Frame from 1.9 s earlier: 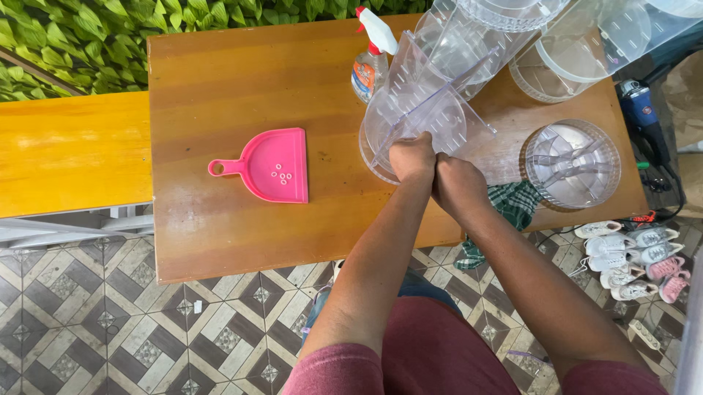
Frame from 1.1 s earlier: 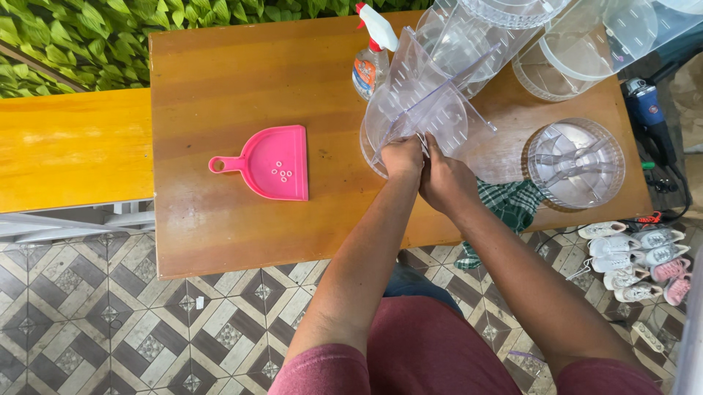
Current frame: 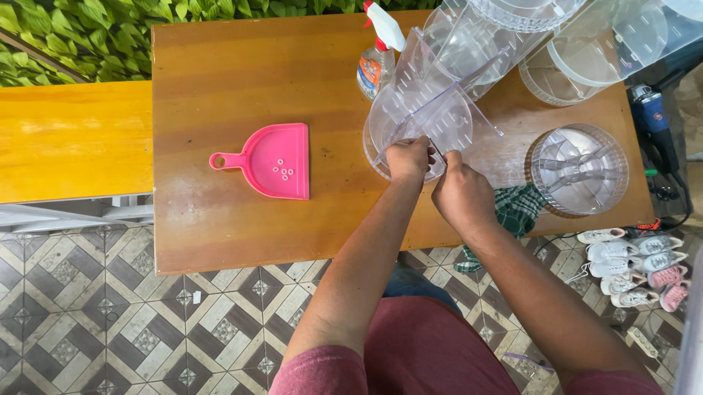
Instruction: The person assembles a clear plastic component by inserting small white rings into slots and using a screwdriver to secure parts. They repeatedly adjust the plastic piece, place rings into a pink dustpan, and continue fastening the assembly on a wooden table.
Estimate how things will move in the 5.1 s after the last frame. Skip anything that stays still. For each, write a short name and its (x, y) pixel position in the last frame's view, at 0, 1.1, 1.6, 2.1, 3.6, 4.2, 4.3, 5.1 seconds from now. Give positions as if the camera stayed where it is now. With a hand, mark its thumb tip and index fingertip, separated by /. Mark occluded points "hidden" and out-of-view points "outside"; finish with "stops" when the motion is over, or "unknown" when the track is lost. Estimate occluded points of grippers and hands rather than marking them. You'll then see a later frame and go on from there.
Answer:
small yellow-handled screwdriver: (442, 156) (441, 158) (440, 161) (451, 169) (424, 141) (256, 133) (252, 133) (265, 166)
left hand: (426, 139)/(430, 148) (424, 141)/(428, 136) (426, 143)/(431, 147) (431, 143)/(428, 153) (347, 30)/(352, 49) (180, 123)/(194, 135) (180, 131)/(193, 144) (249, 180)/(244, 180)
right hand: (447, 176)/(448, 161) (447, 160)/(444, 156) (444, 163)/(440, 162) (457, 174)/(452, 167) (419, 142)/(400, 115) (274, 142)/(262, 133) (267, 142)/(257, 135) (269, 170)/(267, 164)

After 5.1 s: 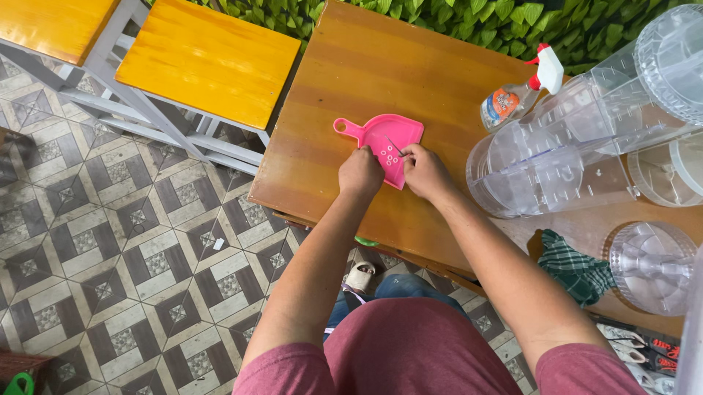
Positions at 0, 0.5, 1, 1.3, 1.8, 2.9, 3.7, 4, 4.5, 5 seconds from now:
clear plastic divider assembly with round base: (549, 162) (549, 162) (549, 162) (549, 162) (549, 162) (548, 166) (529, 181) (534, 182) (539, 182) (539, 181)
small yellow-handled screwdriver: (401, 154) (395, 158) (395, 158) (401, 152) (512, 104) (655, 170) (656, 161) (700, 172) (657, 213) (669, 198)
left hand: (375, 160)/(369, 158) (374, 168)/(372, 163) (376, 170)/(372, 163) (383, 159)/(376, 155) (450, 103)/(438, 111) (505, 184)/(515, 173) (529, 252)/(546, 221) (525, 222)/(533, 198) (519, 171)/(515, 161) (516, 193)/(513, 188)
right hand: (404, 158)/(402, 153) (401, 164)/(398, 158) (403, 166)/(398, 161) (406, 160)/(403, 154) (516, 118)/(508, 111) (630, 186)/(636, 178) (647, 172)/(647, 166) (677, 171)/(687, 158) (624, 203)/(628, 199) (646, 202)/(643, 196)

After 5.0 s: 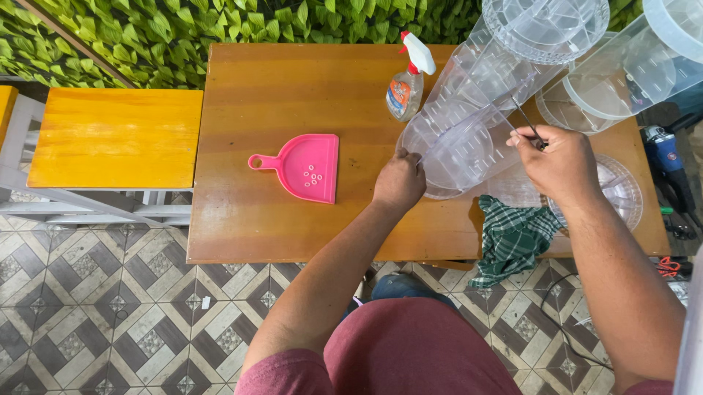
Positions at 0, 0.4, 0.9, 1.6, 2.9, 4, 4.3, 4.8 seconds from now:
small yellow-handled screwdriver: (534, 131) (542, 132) (539, 129) (608, 88) (519, 137) (603, 115) (534, 182) hidden
left hand: (419, 167)/(418, 162) (426, 174)/(424, 168) (426, 181)/(422, 177) (440, 190)/(433, 176) (466, 188)/(465, 196) (466, 160)/(465, 167) (462, 163)/(465, 167) (416, 159)/(399, 142)
right hand: (516, 141)/(514, 135) (520, 137)/(520, 131) (522, 134)/(519, 131) (572, 94)/(578, 88) (513, 166)/(512, 146) (599, 126)/(584, 118) (532, 192)/(520, 178) (504, 201)/(501, 162)

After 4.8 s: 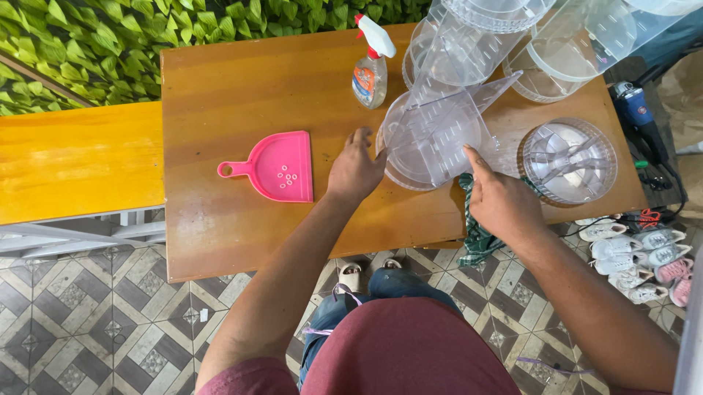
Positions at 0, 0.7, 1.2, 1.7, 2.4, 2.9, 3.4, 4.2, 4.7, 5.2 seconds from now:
left hand: (386, 149)/(367, 133) (415, 167)/(405, 173) (418, 171)/(410, 174) (417, 173)/(410, 176) (414, 175)/(407, 178) (447, 170)/(443, 164) (446, 151)/(451, 154) stops
right hand: (476, 183)/(469, 144) (487, 172)/(467, 141) (475, 186)/(461, 154) (465, 187)/(458, 152) (469, 183)/(452, 155) (471, 186)/(463, 154) (468, 177)/(460, 153) (468, 172)/(458, 153) (463, 163)/(458, 155) (467, 167)/(453, 148)

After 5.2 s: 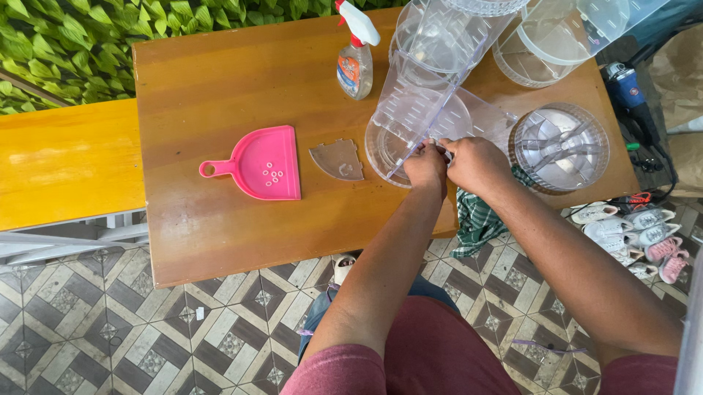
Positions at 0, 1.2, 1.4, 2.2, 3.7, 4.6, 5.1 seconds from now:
clear plastic divider assembly with round base: (427, 121) (425, 122) (426, 123) (417, 134) stops
small yellow-handled screwdriver: (442, 148) (456, 159) (456, 160) (559, 116) (239, 104) (249, 166) (260, 165)
left hand: (432, 140)/(435, 143) (433, 142)/(436, 147) (437, 143)/(441, 148) (532, 100)/(528, 109) (149, 150)/(170, 158) (231, 179)/(235, 184) (250, 186)/(250, 187)
right hand: (455, 160)/(440, 142) (467, 169)/(452, 148) (469, 170)/(453, 147) (555, 123)/(555, 92) (235, 120)/(221, 99) (245, 172)/(244, 166) (257, 172)/(257, 165)

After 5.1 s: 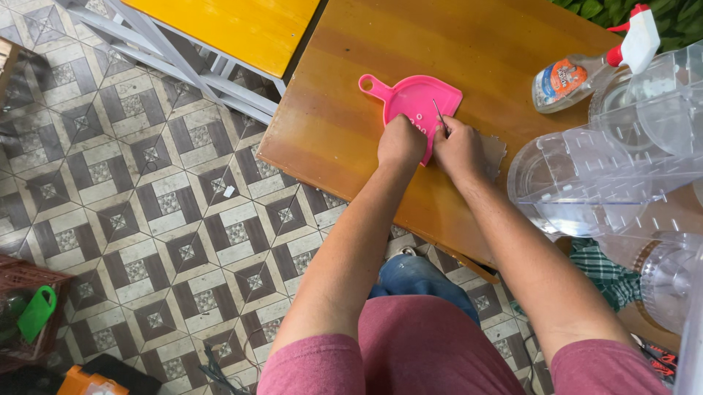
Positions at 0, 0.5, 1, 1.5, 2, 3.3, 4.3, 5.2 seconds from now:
clear plastic divider assembly with round base: (593, 184) (593, 184) (593, 184) (593, 184) (593, 184) (602, 188) (594, 187) (576, 187)
small yellow-handled screwdriver: (443, 122) (443, 127) (462, 133) (563, 278) (582, 295) hidden (512, 245) (512, 245)
clear quarter-circle plastic flap: (493, 154) (493, 154) (493, 154) (482, 166) (481, 167) (484, 174) stops
left hand: (414, 133)/(410, 134) (414, 137)/(410, 136) (424, 139)/(418, 145) (486, 194)/(488, 168) (493, 203)/(492, 174) (575, 226)/(567, 190) (563, 204)/(558, 195) (541, 201)/(537, 195)
right hand: (437, 126)/(437, 119) (438, 131)/(437, 126) (455, 135)/(456, 127) (560, 284)/(559, 276) (577, 295)/(580, 288) outside (696, 241)/(694, 236) (576, 243)/(566, 240)

